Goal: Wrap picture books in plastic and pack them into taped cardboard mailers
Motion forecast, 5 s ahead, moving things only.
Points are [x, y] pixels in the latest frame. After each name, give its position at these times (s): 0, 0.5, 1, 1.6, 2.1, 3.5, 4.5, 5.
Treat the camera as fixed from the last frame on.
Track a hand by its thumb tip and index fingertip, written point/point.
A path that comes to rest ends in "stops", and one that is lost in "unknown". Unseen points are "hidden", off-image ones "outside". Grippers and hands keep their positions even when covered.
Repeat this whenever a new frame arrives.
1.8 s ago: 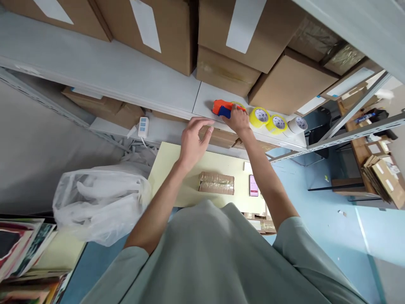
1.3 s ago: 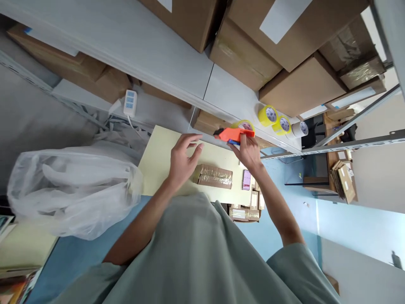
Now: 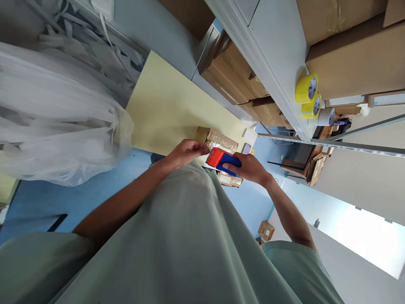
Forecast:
orange and blue tape dispenser: [223, 160] [233, 153] [229, 150] [230, 154] [237, 155] [245, 160] [238, 152] [245, 148]
left hand: [215, 151]/[209, 153] [204, 136]/[198, 137] unknown
right hand: [221, 165]/[231, 164] [230, 154]/[247, 163] [225, 148]/[242, 158] [227, 154]/[241, 161] [234, 155]/[244, 161] [245, 161]/[247, 164] [237, 155]/[237, 157] [247, 147]/[238, 150]

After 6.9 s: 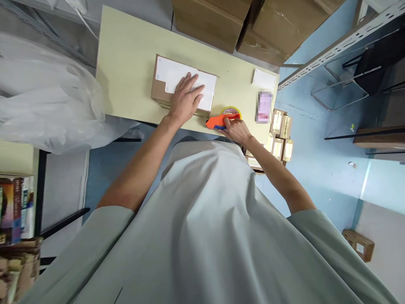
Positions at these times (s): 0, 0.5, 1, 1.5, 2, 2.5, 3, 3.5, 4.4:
orange and blue tape dispenser: [224, 120] [226, 117] [225, 114] [210, 119] [215, 111] [224, 103] [210, 109] [236, 106] [219, 110]
small cardboard mailer box: [185, 86] [184, 84] [185, 84] [181, 75] [184, 65] [193, 77] [199, 77] [194, 86] [184, 86]
left hand: [207, 97]/[206, 89] [206, 96]/[206, 93] [206, 95]/[207, 86] [214, 84]/[208, 78] [210, 89]/[209, 85] [212, 100]/[212, 103] [219, 76]/[216, 71] [214, 86]/[212, 82] [212, 95]/[205, 87]
right hand: [219, 128]/[225, 120] [221, 125]/[227, 115] [220, 122]/[225, 114] [207, 126]/[210, 121] [217, 116]/[214, 115] [228, 107]/[223, 104] [213, 113]/[207, 114] [239, 110]/[233, 108] [222, 115]/[215, 116]

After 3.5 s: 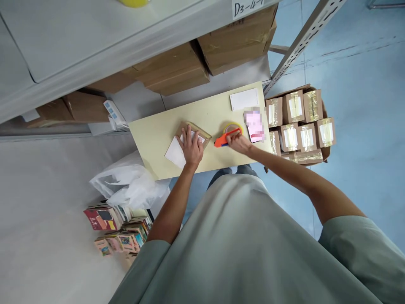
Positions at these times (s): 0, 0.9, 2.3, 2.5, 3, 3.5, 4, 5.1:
orange and blue tape dispenser: [228, 136] [214, 149] hidden [217, 142] [209, 148] [163, 116] outside [61, 21]
small cardboard mailer box: [187, 147] [180, 153] [178, 149] [175, 148] [167, 149] [160, 152] [113, 181] [166, 155]
left hand: [200, 138]/[199, 131] [201, 149]/[196, 140] [203, 157]/[209, 148] [199, 158]/[206, 150] [193, 158]/[202, 150] [188, 160]/[193, 152] outside [165, 126]/[165, 125]
right hand: [231, 140]/[228, 136] [218, 154]/[214, 153] unknown

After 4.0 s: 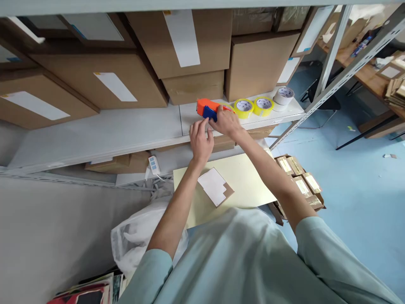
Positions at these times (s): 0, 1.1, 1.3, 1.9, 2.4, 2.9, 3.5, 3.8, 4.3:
orange and blue tape dispenser: [213, 110] [214, 120] stops
small cardboard mailer box: [215, 187] [220, 186] [223, 184] [232, 182] [231, 183] [231, 185] [237, 177] stops
left hand: [209, 128]/[211, 119] [216, 168]/[212, 169] [213, 169]/[210, 170] [220, 184]/[218, 191] [223, 183]/[217, 191] [217, 187]/[217, 192] [222, 193]/[223, 188] [216, 191]/[216, 186] [254, 161]/[252, 157]
right hand: [210, 117]/[218, 112] [236, 188]/[233, 192] [241, 186]/[238, 188] [248, 176]/[245, 180] [242, 180]/[244, 185] unknown

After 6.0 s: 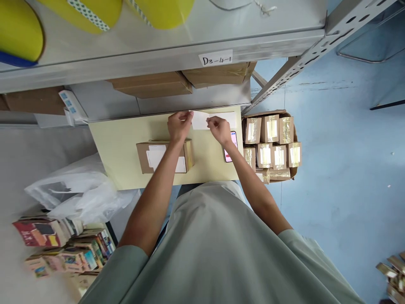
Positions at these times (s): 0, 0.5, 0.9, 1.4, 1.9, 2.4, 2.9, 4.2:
white shipping label: [201, 120] [197, 121] [197, 121] [195, 123] [174, 155] [163, 181] [84, 236] outside
right hand: [205, 118]/[204, 125] [209, 112]/[211, 125] [208, 112]/[211, 124] [208, 113]/[211, 122] [187, 141]/[195, 149] [174, 183]/[200, 182] [87, 242]/[114, 227] [10, 240]/[23, 229]

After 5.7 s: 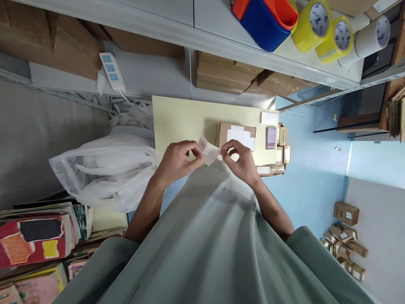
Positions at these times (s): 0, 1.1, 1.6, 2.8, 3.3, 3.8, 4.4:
white shipping label: [210, 152] [242, 145] [257, 149] [255, 150] [248, 146] [236, 138] [235, 138]
left hand: [200, 156]/[200, 159] [176, 122]/[169, 110] [262, 146]/[247, 144] [254, 147]/[244, 148] [244, 143]/[234, 145] [227, 132]/[225, 134] [224, 133]/[225, 134]
right hand: [222, 154]/[222, 154] [256, 148]/[253, 149] [258, 156]/[256, 157] [266, 150]/[262, 153] [259, 147]/[257, 151] [246, 136]/[245, 140] [246, 138]/[244, 140]

